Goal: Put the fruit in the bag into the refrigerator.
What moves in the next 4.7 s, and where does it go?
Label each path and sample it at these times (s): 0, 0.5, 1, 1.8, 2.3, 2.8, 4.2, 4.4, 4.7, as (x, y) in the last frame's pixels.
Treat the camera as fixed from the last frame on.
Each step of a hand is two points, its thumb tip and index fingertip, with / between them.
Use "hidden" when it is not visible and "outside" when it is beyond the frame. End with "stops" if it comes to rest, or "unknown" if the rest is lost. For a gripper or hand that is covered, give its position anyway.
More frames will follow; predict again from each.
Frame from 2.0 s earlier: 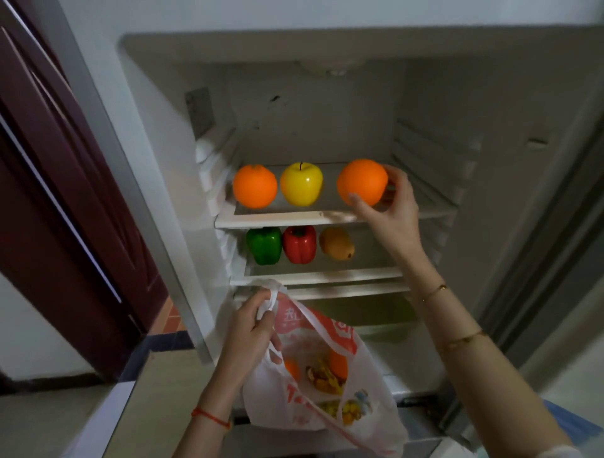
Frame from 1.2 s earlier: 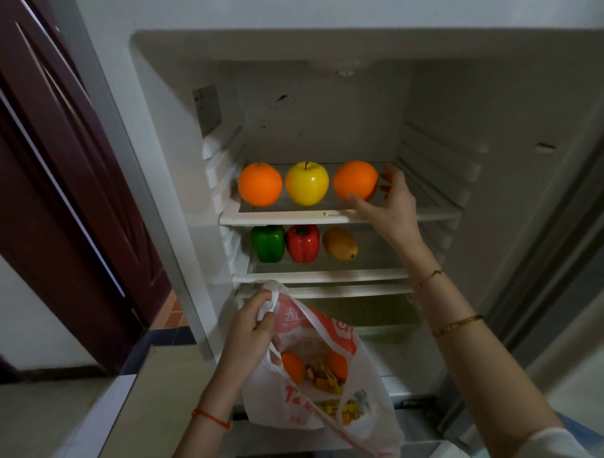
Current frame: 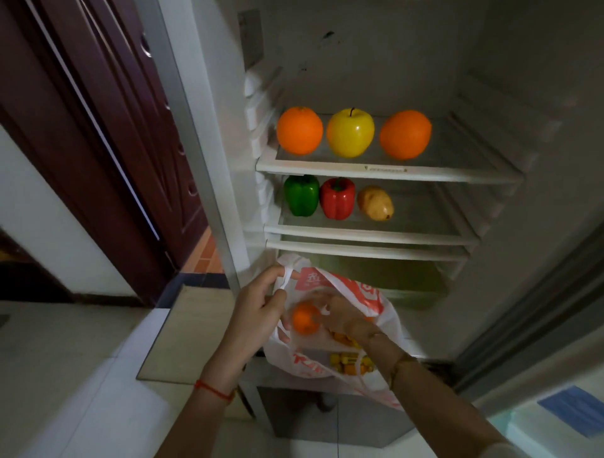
orange: (305, 318) (302, 317) (328, 296) (464, 144) (455, 145) stops
orange: (357, 319) (351, 314) (353, 320) (369, 321) (368, 321) (360, 315) (374, 262) (425, 214) (518, 122)
white and red plastic bag: (330, 335) (328, 319) (331, 330) (354, 333) (353, 333) (351, 344) (354, 336) stops
yellow wrapped snacks: (343, 338) (340, 332) (337, 327) (354, 335) (352, 334) (352, 338) (345, 340) stops
gold wrapped snacks: (351, 363) (332, 352) (349, 359) (368, 369) (366, 368) (360, 371) (364, 364) (366, 362) (366, 358)
left hand: (280, 290)/(298, 272) (272, 287)/(288, 270) (295, 276)/(311, 262) (326, 266)/(338, 252) (322, 269)/(338, 253) (321, 286)/(340, 273) (321, 278)/(337, 267) (328, 274)/(346, 265) (331, 272)/(340, 254)
right hand: (310, 311)/(303, 295) (297, 319)/(297, 311) (321, 297)/(322, 276) (445, 150)/(481, 130) (460, 152)/(488, 140) (351, 309)/(351, 314) (380, 275)/(381, 243) (431, 229)/(445, 198) (515, 118)/(547, 106)

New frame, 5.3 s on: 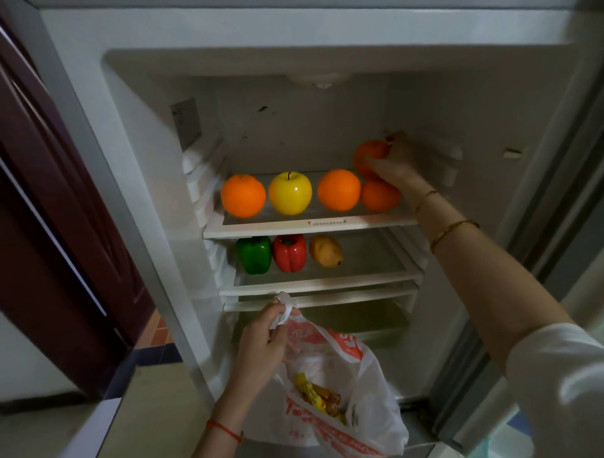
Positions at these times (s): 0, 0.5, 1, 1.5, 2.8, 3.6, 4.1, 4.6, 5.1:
orange: (373, 158) (369, 170) stops
white and red plastic bag: (326, 385) (325, 386) (324, 396) (316, 396) (314, 401) (346, 422) (343, 430) (339, 434) (334, 426)
yellow wrapped snacks: (312, 393) (312, 391) (315, 402) (308, 394) (359, 382) outside outside outside outside
gold wrapped snacks: (333, 409) (333, 406) (336, 420) (322, 432) (319, 433) (356, 453) outside outside (346, 456)
gold and blue wrapped candies: hidden hidden hidden hidden (320, 396) hidden hidden hidden (339, 414)
left hand: (284, 324)/(299, 311) (283, 322)/(296, 310) (277, 336)/(291, 322) (267, 368)/(281, 349) (312, 365)/(325, 346) (370, 377)/(385, 362) (350, 387)/(367, 376) (338, 390)/(354, 378) (313, 378)/(328, 368)
right hand: (362, 158)/(388, 138) (367, 161)/(385, 151) (336, 272)/(333, 274) (313, 387)/(320, 390) (352, 388)/(359, 395) outside outside outside (392, 414)/(395, 420)

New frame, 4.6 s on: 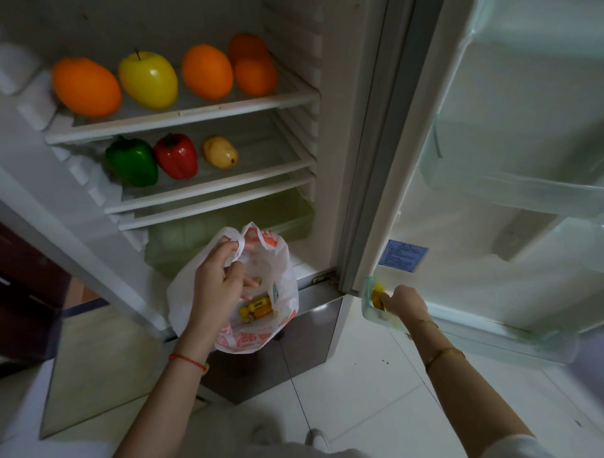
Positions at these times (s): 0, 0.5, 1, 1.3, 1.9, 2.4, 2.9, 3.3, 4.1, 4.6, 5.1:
white and red plastic bag: (241, 293) (236, 288) (219, 281) (216, 274) (219, 273) (223, 276) (223, 277) (223, 277) (230, 287) (259, 293) (263, 295)
gold wrapped snacks: (257, 308) (247, 306) (226, 296) (219, 290) (250, 304) (250, 308) (252, 309) (252, 308) (261, 293) (386, 288) (390, 297)
gold and blue wrapped candies: hidden (239, 278) (214, 270) (200, 264) hidden hidden hidden hidden hidden hidden (271, 314)
left hand: (236, 261)/(249, 249) (212, 257)/(223, 245) (189, 257)/(201, 239) (181, 257)/(191, 243) (191, 253)/(200, 234) (197, 256)/(204, 238) (198, 259)/(206, 238) (192, 256)/(202, 239) (224, 250)/(235, 238) (268, 251)/(280, 240) (265, 256)/(278, 243)
right hand: (383, 294)/(394, 306) (293, 274)/(296, 278) (242, 275)/(246, 272) (237, 274)/(240, 273) (254, 294)/(257, 290) (252, 300)/(254, 293) (253, 307)/(256, 297) (255, 296)/(258, 300) (253, 286)/(260, 287) (383, 280)/(386, 288) (383, 295)/(398, 307)

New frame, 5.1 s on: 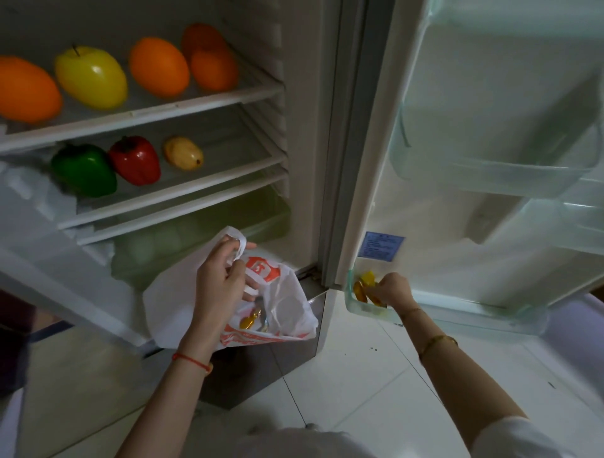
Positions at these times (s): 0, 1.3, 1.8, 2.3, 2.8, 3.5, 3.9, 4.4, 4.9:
white and red plastic bag: (241, 300) (215, 300) (209, 293) (208, 296) (208, 291) (211, 303) (242, 303) (258, 309) (259, 307)
gold and blue wrapped candies: (251, 319) (231, 317) (250, 315) (243, 318) (246, 329) (252, 303) (369, 282) (363, 281) (362, 282)
left hand: (240, 259)/(253, 245) (190, 290)/(196, 267) (189, 278)/(196, 256) (179, 288)/(187, 265) (170, 293)/(180, 271) (198, 274)/(205, 258) (246, 260)/(253, 242) (254, 270)/(261, 253) (239, 272)/(244, 251)
right hand: (365, 287)/(381, 297) (243, 298)/(247, 292) (251, 295)/(248, 294) (239, 315)/(237, 308) (247, 330)/(234, 313) (241, 305)/(246, 297) (362, 276)/(369, 286) (356, 283)/(371, 288) (329, 292)/(333, 298)

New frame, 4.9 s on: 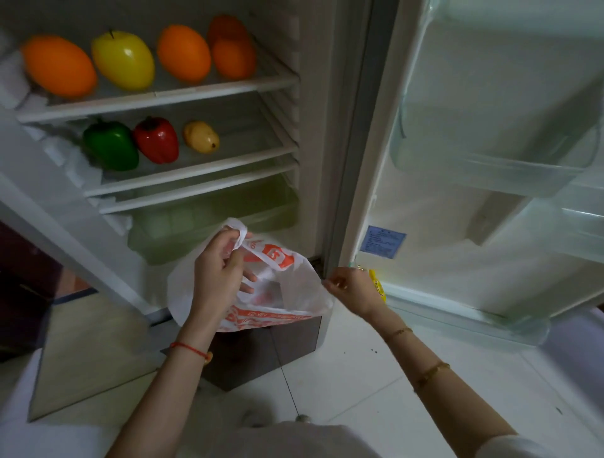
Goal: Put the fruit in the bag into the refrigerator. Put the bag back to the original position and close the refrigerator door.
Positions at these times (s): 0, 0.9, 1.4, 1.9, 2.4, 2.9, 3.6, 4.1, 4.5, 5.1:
white and red plastic bag: (255, 283) (241, 284) (193, 331) (142, 409) (78, 395) (80, 345) (114, 329) (110, 320) (99, 317) (96, 313)
left hand: (239, 248)/(245, 229) (175, 270)/(176, 243) (41, 372)/(54, 333) outside outside outside outside (4, 338)/(14, 336) outside outside
right hand: (326, 281)/(329, 287) (274, 274)/(275, 275) (180, 278)/(187, 284) (80, 338)/(91, 345) outside/(9, 331) (14, 289)/(19, 286) (52, 273)/(51, 276) (53, 276)/(58, 268) (38, 277)/(48, 263) outside/(6, 279)

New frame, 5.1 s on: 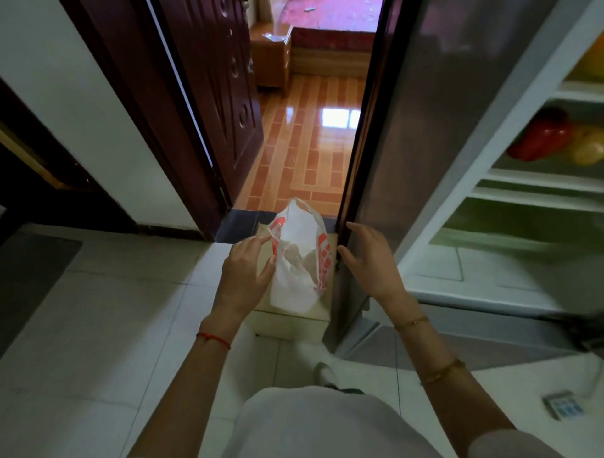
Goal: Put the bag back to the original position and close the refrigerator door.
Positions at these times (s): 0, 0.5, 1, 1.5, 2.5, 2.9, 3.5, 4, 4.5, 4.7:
left hand: (274, 255)/(269, 238) (342, 306)/(347, 283) outside/(586, 450) outside unknown
right hand: (338, 246)/(346, 225) (439, 355)/(456, 330) outside outside unknown

